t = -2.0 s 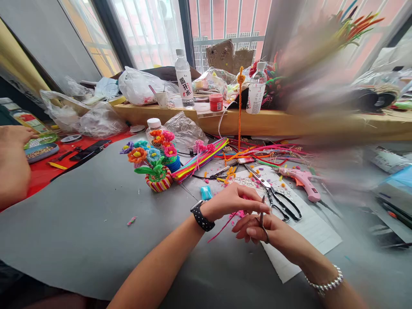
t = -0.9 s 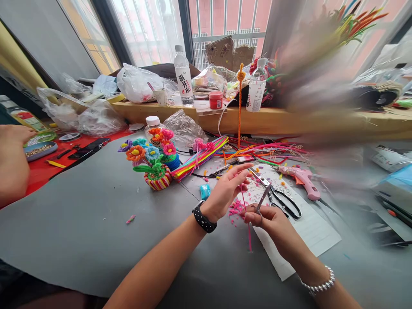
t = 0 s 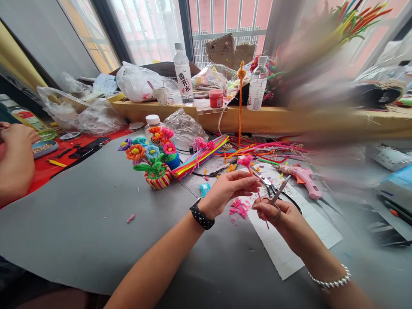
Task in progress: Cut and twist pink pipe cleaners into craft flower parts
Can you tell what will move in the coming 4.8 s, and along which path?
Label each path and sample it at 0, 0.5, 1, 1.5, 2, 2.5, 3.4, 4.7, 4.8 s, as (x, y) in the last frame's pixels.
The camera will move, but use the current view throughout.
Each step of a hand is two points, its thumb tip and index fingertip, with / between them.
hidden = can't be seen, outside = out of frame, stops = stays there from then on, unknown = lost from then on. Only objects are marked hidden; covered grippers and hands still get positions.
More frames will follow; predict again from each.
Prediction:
pink pipe cleaner flower with stem: (256, 185) (250, 179) (243, 176) (244, 178) (240, 176) (239, 176) (237, 171) (245, 179) (244, 181)
small steel scissors: (275, 198) (271, 196) (256, 216) (251, 225) (252, 220) (253, 218) (255, 214) (272, 204) (269, 201)
left hand: (255, 179)/(257, 180) (251, 175)/(251, 174) (245, 169)/(245, 168) (248, 172)/(249, 172) (243, 167)/(242, 167) (241, 166)/(240, 167) (237, 163)/(235, 163) (242, 166)/(244, 171) (243, 166)/(244, 171)
right hand: (258, 205)/(256, 214) (264, 201)/(255, 217) (268, 235)/(244, 243) (262, 248)/(253, 262) (262, 240)/(260, 262) (257, 235)/(265, 259) (257, 229)/(265, 254) (251, 212)/(254, 225) (257, 210)/(252, 226)

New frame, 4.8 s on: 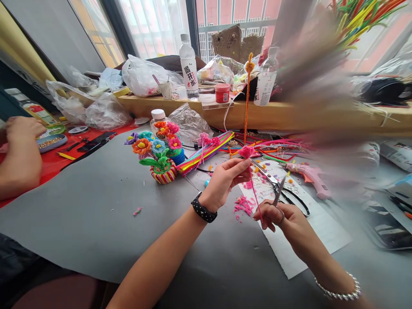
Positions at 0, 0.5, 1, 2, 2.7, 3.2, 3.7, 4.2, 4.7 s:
pink pipe cleaner flower with stem: (252, 178) (256, 187) (255, 189) (256, 186) stops
small steel scissors: (277, 199) (259, 219) (260, 218) (260, 212) (261, 209) (260, 211) (259, 215) (259, 212) (260, 211)
left hand: (251, 162)/(251, 167) (257, 169)/(258, 175) (258, 169)/(258, 175) (259, 169)/(257, 175) (257, 167)/(255, 175) (254, 167)/(254, 171) stops
right hand: (265, 207)/(258, 224) (272, 243)/(249, 251) (279, 241)/(261, 264) (281, 230)/(258, 254) (269, 225)/(266, 249) (267, 227)/(265, 251) (268, 235)/(259, 251) (264, 229)/(264, 250) (258, 224)/(267, 248)

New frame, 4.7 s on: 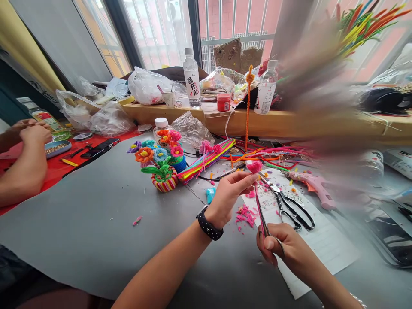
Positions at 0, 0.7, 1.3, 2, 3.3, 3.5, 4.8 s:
pink pipe cleaner flower with stem: (257, 196) (260, 198) (262, 202) (261, 199) (276, 190) (279, 195) (274, 199)
small steel scissors: (263, 223) (265, 223) (265, 222) (268, 218) (280, 213) (281, 215) (277, 214)
left hand: (257, 177)/(256, 181) (262, 181)/(258, 185) (266, 183)/(260, 187) (263, 180)/(255, 186) (281, 208)/(263, 190) (281, 212)/(264, 195) (281, 214)/(262, 198)
right hand: (262, 238)/(272, 264) (272, 242)/(258, 250) (270, 241)/(266, 256) (265, 228)/(273, 257) (288, 228)/(260, 237) (288, 231)/(263, 243) (272, 226)/(283, 249)

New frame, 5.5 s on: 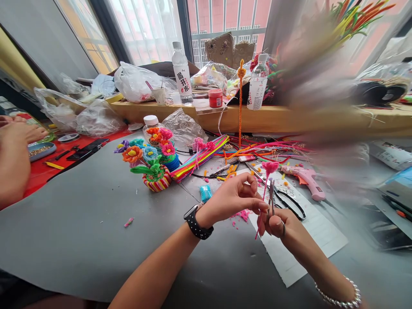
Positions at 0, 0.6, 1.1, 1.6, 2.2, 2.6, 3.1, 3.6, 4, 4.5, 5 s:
pink pipe cleaner flower with stem: (265, 191) (266, 194) (265, 193) (260, 187) (251, 185) (249, 186) (253, 189) (250, 190) (248, 188) (247, 186) (244, 182)
small steel scissors: (272, 204) (271, 206) (269, 207) (273, 201) (284, 206) (275, 201) (258, 220) (257, 224) (256, 218) stops
left hand: (270, 207)/(255, 192) (274, 209)/(256, 196) (273, 208)/(256, 193) (268, 200)/(253, 188) (255, 177)/(257, 183) (253, 175)/(251, 175) (256, 179)/(256, 184) (255, 178)/(255, 181) (252, 174)/(250, 178) (250, 173)/(249, 178) (247, 170)/(246, 175)
right hand: (272, 218)/(264, 238) (265, 217)/(271, 237) (259, 216)/(275, 240) (262, 211)/(272, 238) (256, 214)/(260, 228) (260, 213)/(256, 234) (264, 238)/(252, 257) (270, 244)/(262, 272) (261, 236)/(265, 265) (255, 237)/(267, 261) (258, 245)/(270, 262)

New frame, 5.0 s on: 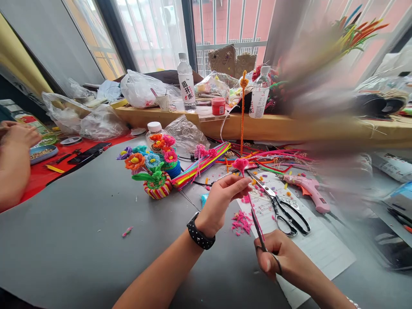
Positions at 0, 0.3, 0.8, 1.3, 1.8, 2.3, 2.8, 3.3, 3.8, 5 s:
pink pipe cleaner flower with stem: (248, 193) (248, 196) (252, 196) (252, 200) (258, 209) (257, 207) (252, 200) (258, 207) stops
small steel scissors: (259, 232) (276, 227) (295, 222) (274, 222) (261, 237) (262, 236) (268, 225) (267, 226) (265, 232) (266, 231)
left hand: (251, 181)/(250, 185) (249, 181)/(249, 185) (252, 182)/(254, 186) (250, 182)/(253, 186) (263, 193)/(262, 201) (259, 189)/(259, 195) (250, 182)/(250, 188) (259, 191)/(258, 195) (262, 192)/(265, 198) (263, 191)/(265, 198)
right hand: (264, 263)/(276, 282) (301, 274)/(278, 285) (258, 228)/(261, 242) (289, 246)/(253, 261) (277, 269)/(254, 290) (266, 261)/(261, 291) (262, 239)/(268, 276) (273, 255)/(261, 263) (275, 258)/(258, 274) (266, 247)/(264, 276)

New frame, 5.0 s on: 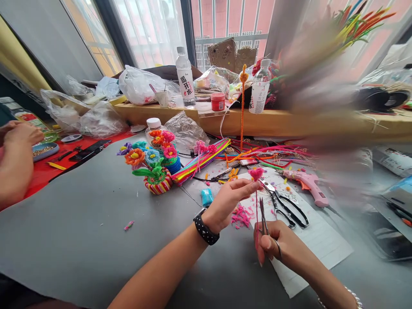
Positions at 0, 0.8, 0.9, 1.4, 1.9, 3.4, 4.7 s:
pink pipe cleaner flower with stem: (257, 203) (260, 205) (260, 205) (261, 205) (260, 203) (258, 190) (295, 196)
small steel scissors: (264, 223) (263, 225) (263, 225) (262, 225) (262, 224) (281, 213) (328, 199)
left hand: (261, 185)/(263, 191) (265, 189)/(264, 198) (265, 188)/(263, 197) (265, 188)/(265, 194) (264, 186)/(265, 193) (264, 188)/(265, 189) (281, 219)/(276, 225)
right hand: (263, 238)/(262, 265) (262, 241)/(264, 266) (262, 241)/(267, 268) (264, 240)/(259, 274) (261, 240)/(265, 274) (257, 219)/(267, 233) (300, 191)/(302, 194)

